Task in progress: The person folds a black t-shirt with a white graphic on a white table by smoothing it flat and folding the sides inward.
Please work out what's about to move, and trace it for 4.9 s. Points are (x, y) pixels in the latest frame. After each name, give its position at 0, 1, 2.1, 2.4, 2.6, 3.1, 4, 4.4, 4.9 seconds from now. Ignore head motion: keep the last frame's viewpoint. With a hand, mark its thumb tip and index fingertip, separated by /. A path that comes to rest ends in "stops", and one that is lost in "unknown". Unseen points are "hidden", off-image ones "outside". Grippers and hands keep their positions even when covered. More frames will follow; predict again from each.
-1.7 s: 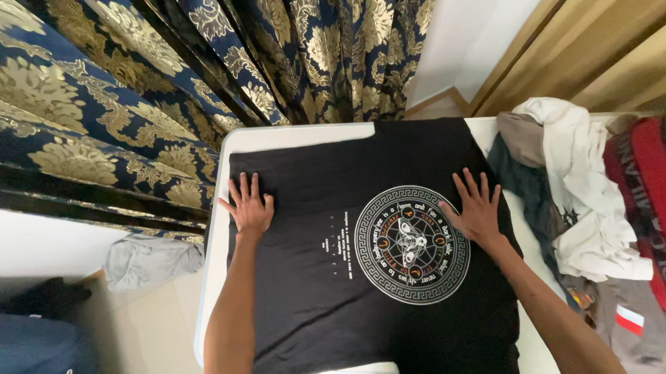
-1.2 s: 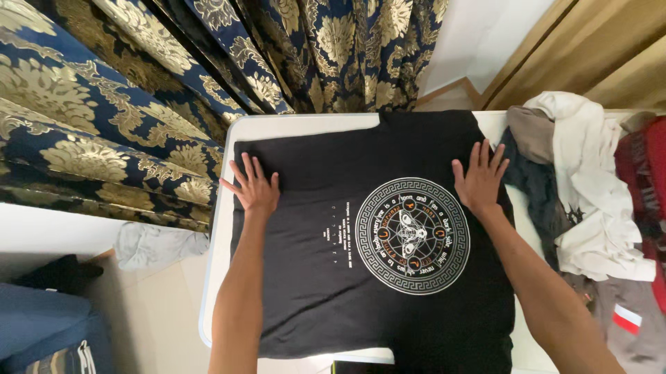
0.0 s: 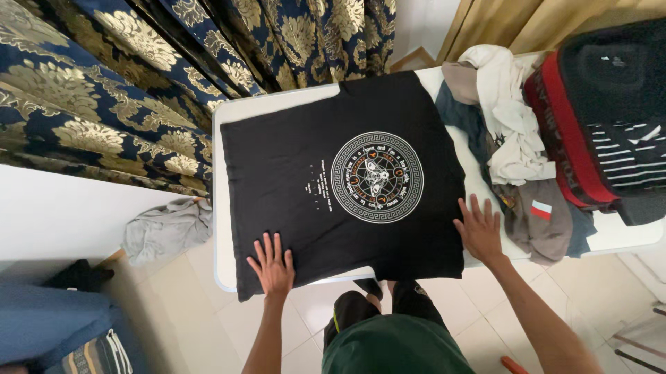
left hand: (287, 250)/(274, 234) (350, 282)/(348, 275) (387, 273)/(372, 268) (378, 290)/(367, 280) (345, 284)/(342, 281) (254, 294)/(240, 293) (237, 279)/(232, 282) (246, 277)/(233, 277) (238, 268)/(233, 272)
right hand: (455, 222)/(462, 199) (448, 245)/(459, 243) (455, 250)/(451, 249) (460, 252)/(457, 250) (457, 247)/(459, 254) (459, 242)/(461, 239) (433, 262)/(433, 258) (467, 233)/(470, 231) (461, 220)/(466, 225)

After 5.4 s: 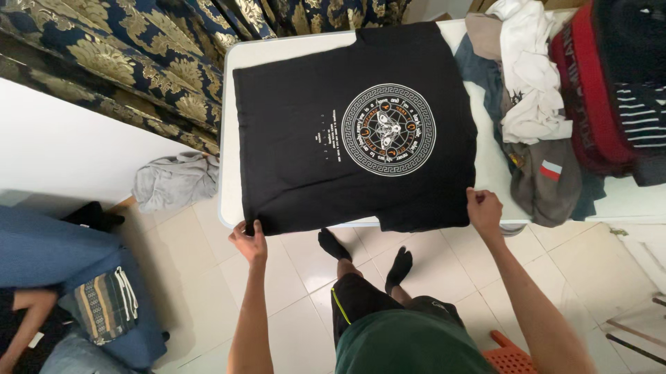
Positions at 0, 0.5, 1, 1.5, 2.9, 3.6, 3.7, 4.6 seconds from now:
left hand: (257, 220)/(244, 222) (255, 229)/(251, 234) (252, 236)/(255, 239) (240, 242)/(231, 239) (238, 246)/(234, 242) (233, 190)/(232, 192) (233, 186)/(232, 187) (234, 187)/(230, 185)
right hand: (469, 188)/(473, 197) (463, 198)/(465, 199) (463, 199)/(468, 214) (465, 203)/(462, 200) (478, 200)/(477, 202) (467, 147)/(470, 140) (457, 158)/(469, 152) (439, 177)/(445, 169)

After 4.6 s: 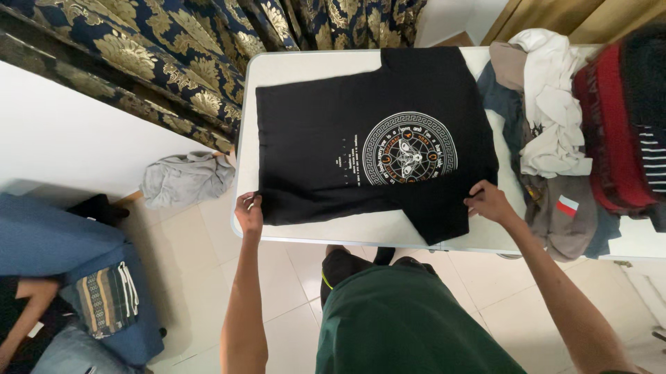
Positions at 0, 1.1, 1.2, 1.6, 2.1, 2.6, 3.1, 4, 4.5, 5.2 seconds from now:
black t-shirt with white graphic: (377, 145) (376, 136) (379, 137) (374, 135) stops
left hand: (258, 197)/(253, 195) (259, 178)/(258, 181) (259, 179)/(258, 182) (263, 183)/(257, 186) (251, 179)/(244, 184) (267, 197)/(257, 169) (257, 204)/(256, 172) (259, 197)/(261, 189) (274, 185)/(274, 181) (268, 181)/(269, 179)
right hand: (465, 202)/(471, 194) (440, 162)/(438, 155) (439, 138)/(440, 134) (465, 146)/(472, 142) (482, 150)/(485, 153) (474, 176)/(468, 152) (484, 175)/(477, 144) (491, 187)/(486, 180) (463, 174)/(463, 167) (464, 176)/(463, 168)

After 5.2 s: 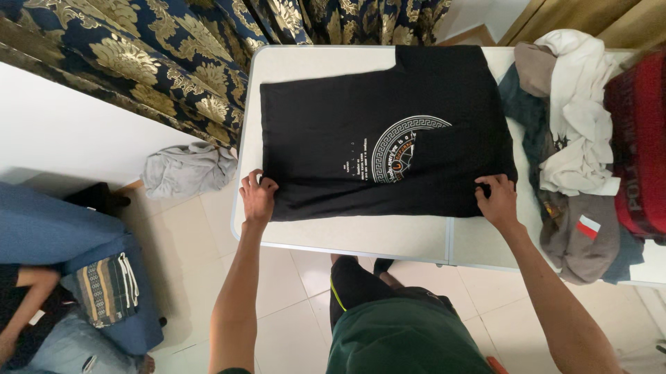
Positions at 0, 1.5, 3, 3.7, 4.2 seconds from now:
left hand: (273, 189)/(274, 187) (272, 178)/(261, 173) (272, 209)/(270, 177) stops
right hand: (479, 191)/(478, 182) (496, 172)/(490, 160) (507, 193)/(498, 171) (505, 198)/(502, 167) (506, 194)/(503, 160)

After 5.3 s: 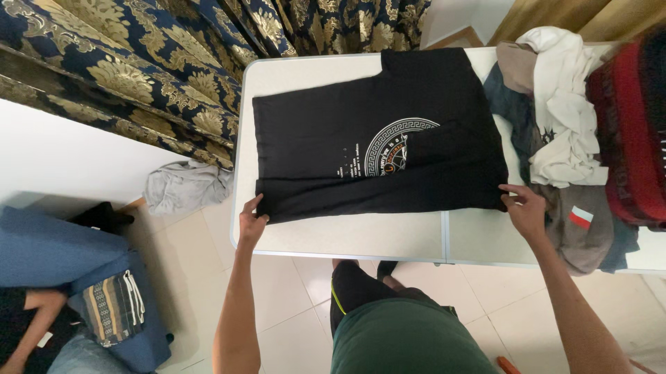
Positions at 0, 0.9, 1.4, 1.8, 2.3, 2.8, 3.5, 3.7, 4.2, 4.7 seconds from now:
left hand: (265, 218)/(261, 194) (286, 192)/(289, 178) (296, 188)/(296, 184) (296, 185)/(296, 184) (292, 181)/(292, 180) (359, 205)/(345, 183) (278, 208)/(253, 196) (265, 196)/(251, 186) (258, 184)/(253, 186) (263, 191)/(251, 185)
right hand: (505, 197)/(502, 186) (428, 150)/(420, 130) (421, 154)/(422, 149) (428, 132)/(427, 130) (485, 176)/(497, 167) (389, 216)/(390, 194) (488, 207)/(494, 191) (492, 192)/(497, 183) (480, 158)/(492, 157) (487, 159)/(499, 142)

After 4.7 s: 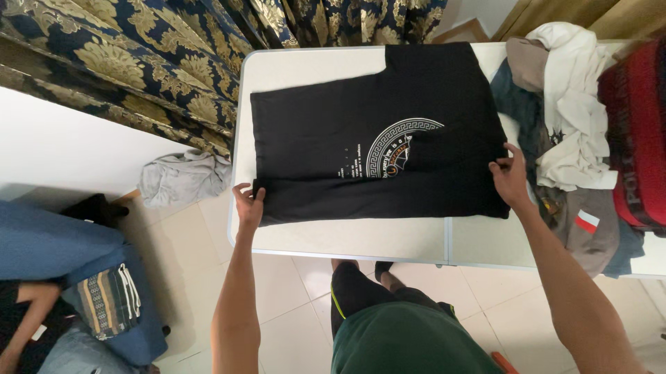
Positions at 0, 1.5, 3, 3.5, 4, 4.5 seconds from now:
left hand: (263, 190)/(250, 185) (316, 213)/(290, 194) (395, 161)/(389, 154) (407, 146)/(393, 142) (395, 137)/(387, 132) (398, 133)/(389, 130)
right hand: (492, 161)/(504, 144) (462, 202)/(477, 180) (483, 130)/(479, 127) (449, 128)/(452, 122) (453, 110)/(450, 104) (455, 115)/(458, 103)

